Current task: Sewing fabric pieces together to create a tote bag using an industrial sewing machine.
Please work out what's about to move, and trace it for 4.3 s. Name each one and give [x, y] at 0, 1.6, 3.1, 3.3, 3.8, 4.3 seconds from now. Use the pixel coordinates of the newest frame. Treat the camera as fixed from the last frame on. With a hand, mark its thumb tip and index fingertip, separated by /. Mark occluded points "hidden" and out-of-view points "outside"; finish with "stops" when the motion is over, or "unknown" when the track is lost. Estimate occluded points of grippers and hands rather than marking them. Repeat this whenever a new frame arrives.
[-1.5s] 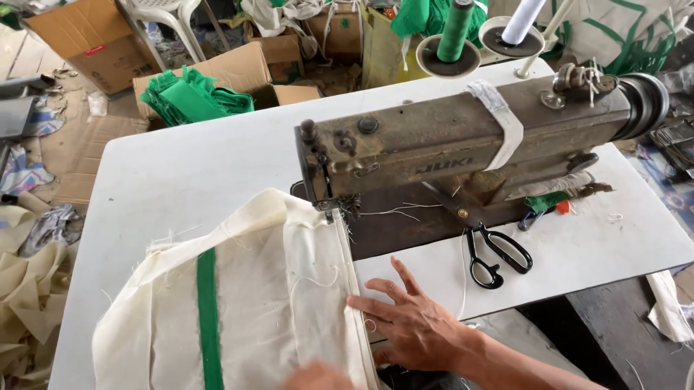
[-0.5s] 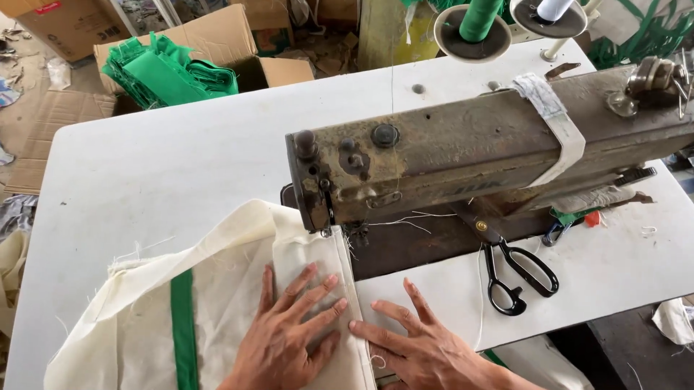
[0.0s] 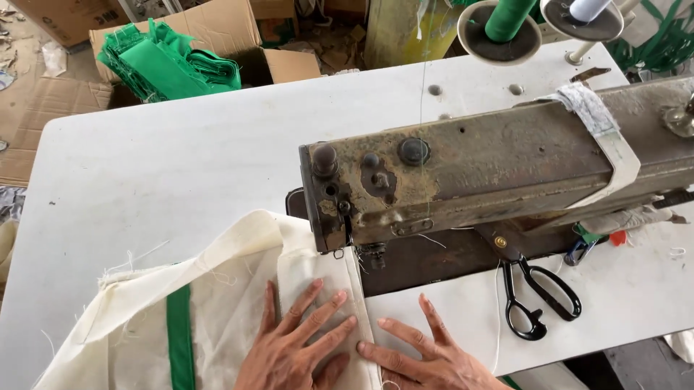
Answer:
cream fabric tote bag with green straps: [217, 355] [226, 328] [220, 356] [220, 355] [220, 350] [219, 328]
left hand: [344, 351]/[354, 320] [341, 332]/[352, 323] [346, 358]/[358, 324] [346, 359]/[359, 324] [342, 361]/[354, 327] [337, 338]/[350, 300]
right hand: [384, 377]/[359, 354] [384, 350]/[365, 343] [388, 377]/[369, 360] [386, 379]/[364, 354] [387, 382]/[376, 366] [385, 342]/[372, 335]

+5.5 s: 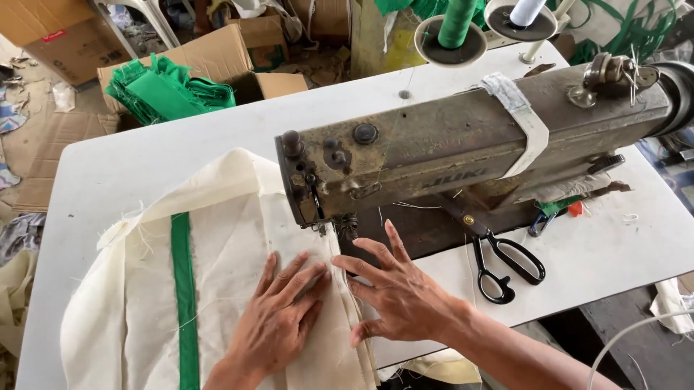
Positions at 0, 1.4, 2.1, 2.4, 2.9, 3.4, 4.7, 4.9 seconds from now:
cream fabric tote bag with green straps: [219, 295] [215, 261] [217, 265] [211, 280] stops
left hand: [315, 303]/[328, 275] [316, 285]/[324, 245] [301, 292]/[309, 256] [321, 303]/[319, 271] [330, 360]/[337, 343] [330, 345]/[334, 336] [329, 359]/[338, 344] [334, 364]/[343, 349]
right hand: [352, 345]/[354, 282] [345, 306]/[338, 248] [331, 380]/[309, 304] outside outside/[390, 386] outside/[352, 350] outside/[359, 346] outside/[360, 351]

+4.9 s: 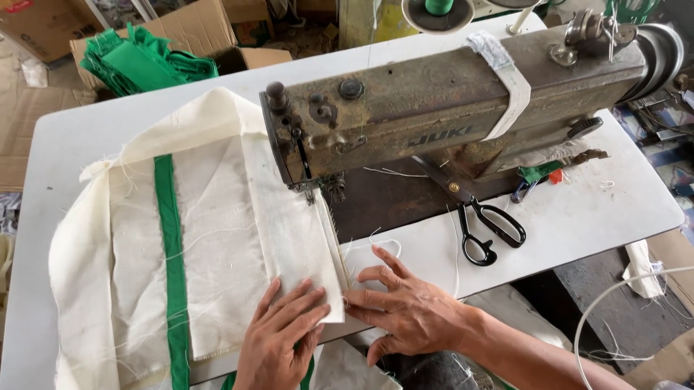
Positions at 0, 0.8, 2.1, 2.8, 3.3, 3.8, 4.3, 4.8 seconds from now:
cream fabric tote bag with green straps: [200, 245] [204, 243] [188, 190] [188, 187] [189, 178] [183, 169] [188, 153] [184, 152]
left hand: [322, 322]/[331, 308] [331, 322]/[335, 312] [306, 253]/[318, 227] [312, 244]/[318, 235] [315, 245]/[318, 234] [309, 242]/[316, 230] [303, 223]/[312, 214] [302, 222]/[311, 211]
right hand: [367, 366]/[347, 308] [369, 355]/[348, 307] [350, 294]/[331, 259] [351, 299]/[330, 252] [351, 280]/[325, 242] [346, 270]/[322, 228] [394, 272]/[379, 211] [515, 209]/[544, 165]

